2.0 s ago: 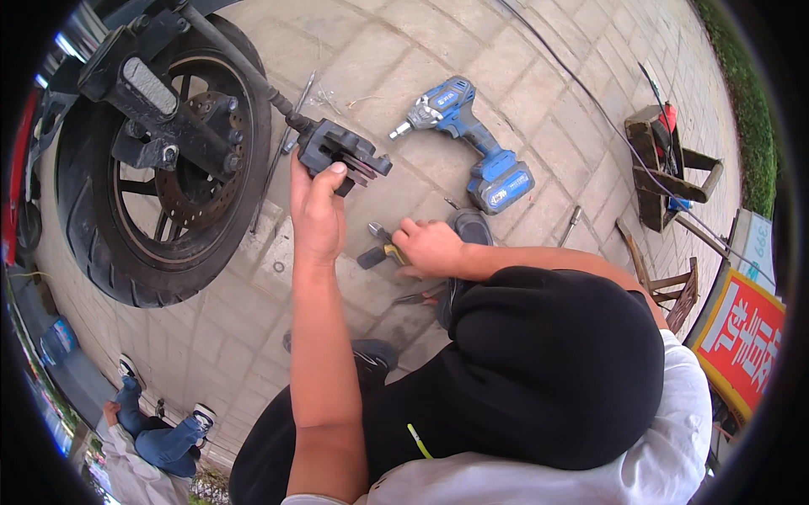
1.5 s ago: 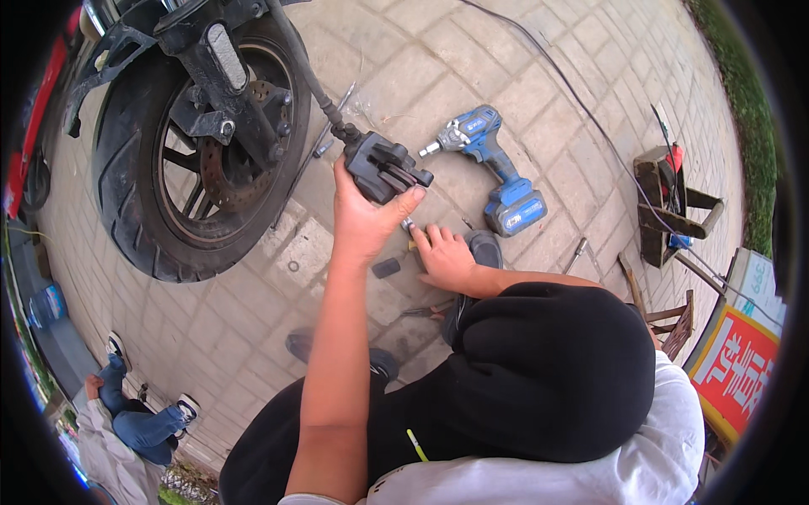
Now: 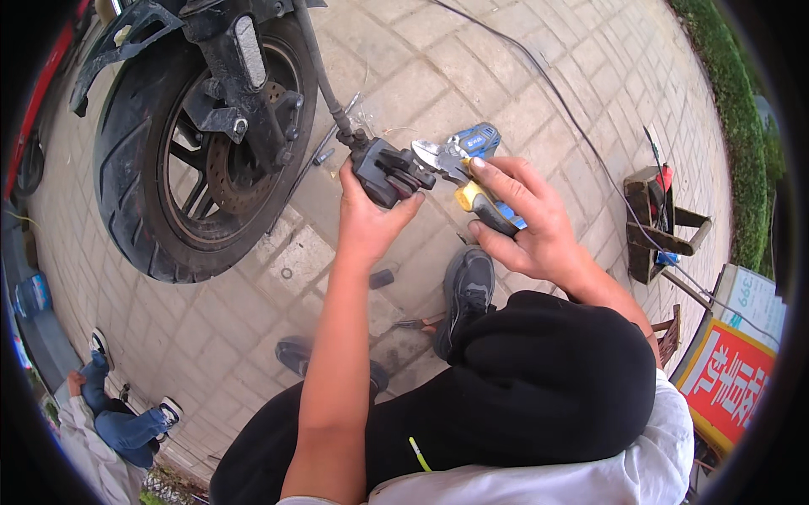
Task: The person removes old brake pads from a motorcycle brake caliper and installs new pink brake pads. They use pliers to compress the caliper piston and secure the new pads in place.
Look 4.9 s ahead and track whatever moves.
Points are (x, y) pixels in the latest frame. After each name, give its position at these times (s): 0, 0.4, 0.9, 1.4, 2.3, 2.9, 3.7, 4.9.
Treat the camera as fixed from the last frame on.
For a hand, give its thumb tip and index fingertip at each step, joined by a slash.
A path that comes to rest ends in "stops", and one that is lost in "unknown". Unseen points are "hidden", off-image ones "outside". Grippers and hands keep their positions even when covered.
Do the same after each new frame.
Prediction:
black brake caliper: (386, 170) (385, 171) (383, 167) (413, 148) (429, 131) (426, 142) (420, 159) (420, 166)
yellow-handled pliers: (465, 186) (445, 204) (481, 184) (458, 217) (448, 221) stops
pink brake pad set: (403, 182) (401, 181) (400, 185) (410, 168) (429, 139) (437, 152) (438, 175) (435, 182)
left hand: (419, 196)/(366, 154) (425, 199)/(372, 153) (387, 178)/(371, 148) (371, 135)/(413, 128) (380, 121)/(429, 106) (393, 142)/(434, 128) (442, 172)/(418, 146) (396, 170)/(406, 145)
right hand: (482, 224)/(470, 166) (482, 232)/(458, 182) (490, 226)/(484, 172) (466, 238)/(468, 208) (448, 171)/(470, 163) (453, 180)/(470, 182) (454, 205)/(467, 203) (455, 200)/(462, 195)

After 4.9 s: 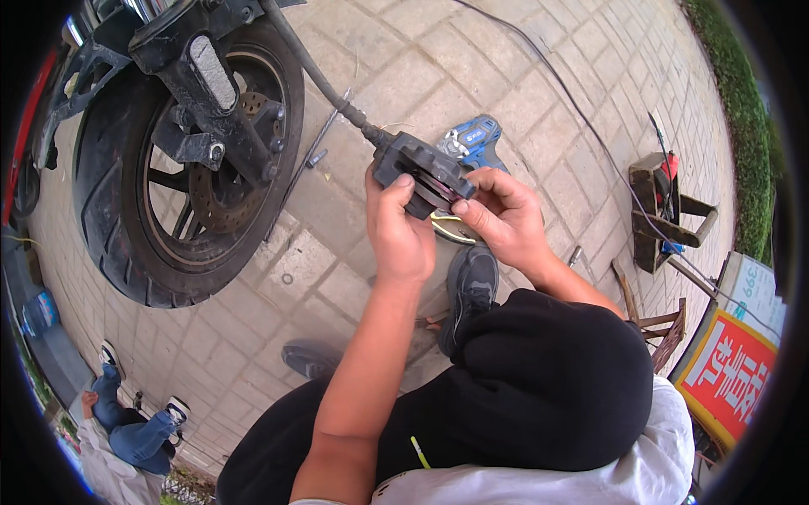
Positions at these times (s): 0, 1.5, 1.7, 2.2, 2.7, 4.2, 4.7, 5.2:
black brake caliper: (417, 172) (429, 178) (432, 176) (425, 176) (429, 167) (332, 92) stops
pink brake pad set: (434, 188) (452, 187) (457, 186) (455, 185) (456, 177) (463, 203) (458, 201) (452, 213)
left hand: (391, 178)/(401, 148) (390, 184)/(394, 151) (380, 180)/(393, 155) (393, 182)/(402, 153) (406, 181)/(408, 158) (432, 221)/(425, 190) (426, 214)/(425, 198) (427, 196)/(427, 187)
right hand: (456, 207)/(463, 201) (457, 209)/(467, 165) (462, 207)/(473, 166) (459, 206)/(472, 166) (462, 194)/(470, 161) (474, 226)/(484, 205) (470, 222)/(466, 191) (461, 207)/(442, 191)

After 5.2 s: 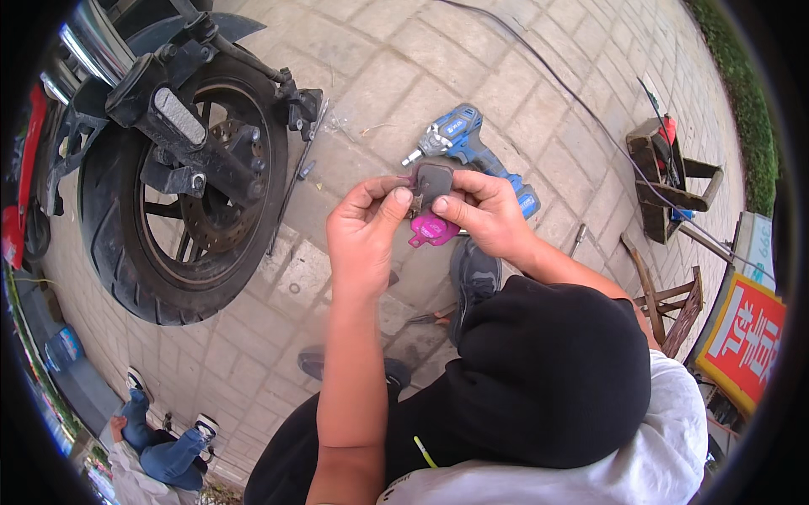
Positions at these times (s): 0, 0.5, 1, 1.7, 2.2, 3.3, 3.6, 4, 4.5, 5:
pink brake pad set: (432, 206) (431, 210) (430, 209) (434, 211) (430, 214) (426, 187) (427, 184) (434, 182) stops
left hand: (404, 192)/(404, 183) (400, 193)/(401, 177) (401, 197)/(396, 181) (406, 196)/(397, 177) (400, 195)/(403, 185) (394, 189)/(395, 185) (400, 193)/(400, 187) (412, 194)/(411, 188) stops
right hand: (439, 198)/(421, 185) (428, 195)/(419, 199) (427, 198)/(422, 196) (430, 192)/(419, 198) (426, 201)/(416, 199) (440, 185)/(435, 167) (442, 184)/(437, 166) (449, 180)/(441, 159) stops

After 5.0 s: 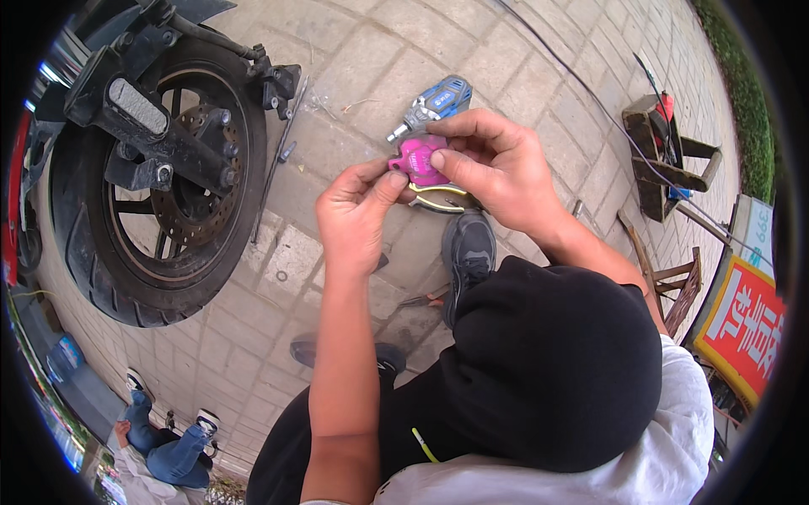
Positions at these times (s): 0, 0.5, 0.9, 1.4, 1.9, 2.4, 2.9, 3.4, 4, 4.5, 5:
pink brake pad set: (421, 160) (425, 154) (432, 158) (441, 164) (440, 169) (447, 168) (462, 157) (466, 166) (475, 174) (479, 169) (475, 158)
left hand: (400, 173)/(393, 159) (401, 169)/(398, 158) (412, 171)/(407, 154) (426, 190)/(411, 154) (431, 197)/(413, 160) (431, 194)/(418, 162) (432, 177)/(422, 150) (432, 188)/(420, 161) (437, 197)/(428, 171) (444, 196)/(434, 167) (444, 189)/(432, 145)
right hand: (437, 156)/(431, 135) (431, 138)/(429, 130) (438, 131)/(430, 141) (447, 134)/(434, 143) (444, 143)/(434, 144) (452, 159)/(450, 146) (465, 175)/(480, 157) (464, 198)/(465, 107) (463, 206)/(467, 148) (465, 193)/(477, 151) (470, 164)/(465, 133)

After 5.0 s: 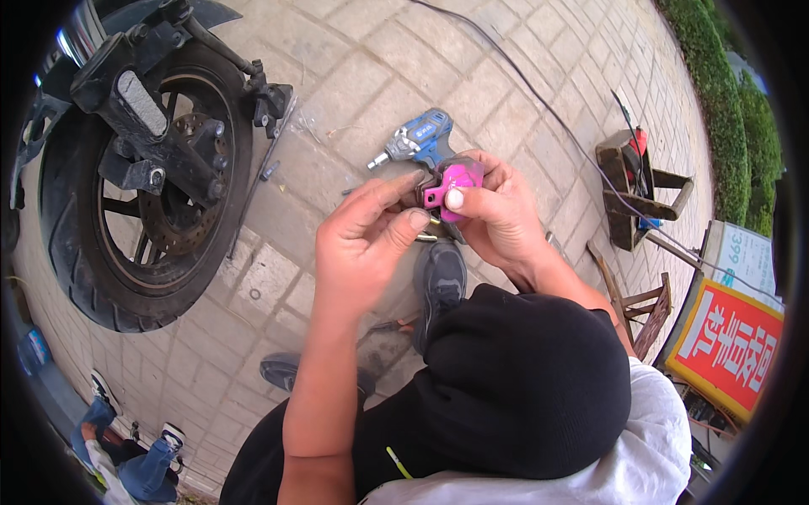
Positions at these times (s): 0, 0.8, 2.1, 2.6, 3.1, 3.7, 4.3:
black brake caliper: (272, 104) (272, 104) (272, 104) (272, 104) (357, 128) (432, 137) (412, 157)
pink brake pad set: (455, 189) (443, 201) (436, 195) (443, 186) (466, 206) (491, 178) (454, 180)
left hand: (425, 217)/(416, 176) (428, 236)/(419, 188) (439, 231)/(425, 165) (241, 136)/(246, 134) (320, 136)/(342, 110) (341, 113)/(417, 106) (347, 129)/(411, 128)
right hand: (450, 195)/(447, 165) (443, 202)/(431, 181) (442, 190)/(414, 176) (444, 188)/(435, 174) (470, 211)/(458, 193) (475, 185)/(505, 170) (443, 197)/(466, 174)

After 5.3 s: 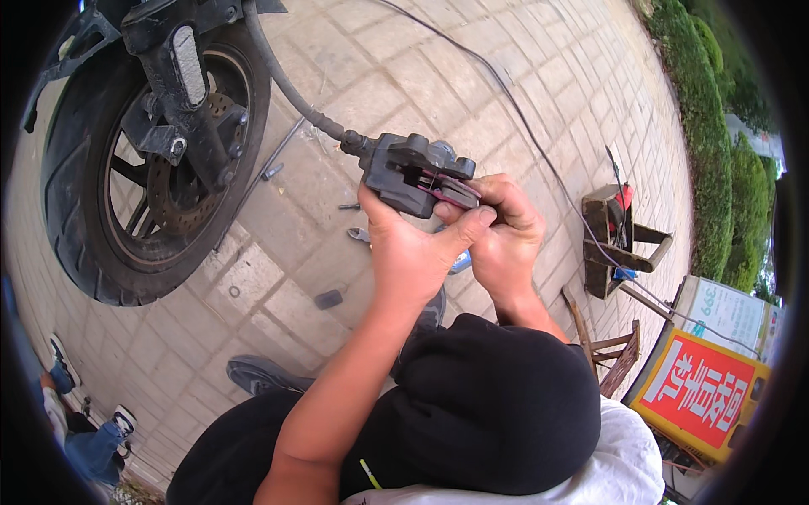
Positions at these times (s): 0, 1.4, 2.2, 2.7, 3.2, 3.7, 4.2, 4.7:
black brake caliper: (408, 172) (406, 173) (403, 182) (407, 183) (406, 178) (393, 176) (393, 182) (387, 200)
pink brake pad set: (450, 192) (446, 196) (437, 205) (435, 204) (434, 196) (426, 190) (417, 201) (409, 225)
left hand: (489, 211)/(395, 160) (472, 214)/(383, 161) (462, 222)/(370, 167) (461, 221)/(376, 170) (461, 217)/(391, 171) (450, 202)/(353, 150) (440, 211)/(339, 155) (429, 239)/(340, 170)
right hand: (438, 213)/(461, 193) (432, 218)/(460, 194) (440, 222)/(464, 210) (449, 224)/(463, 213) (445, 220)/(461, 208) (437, 217)/(456, 204) (425, 228)/(442, 214) (427, 243)/(430, 240)

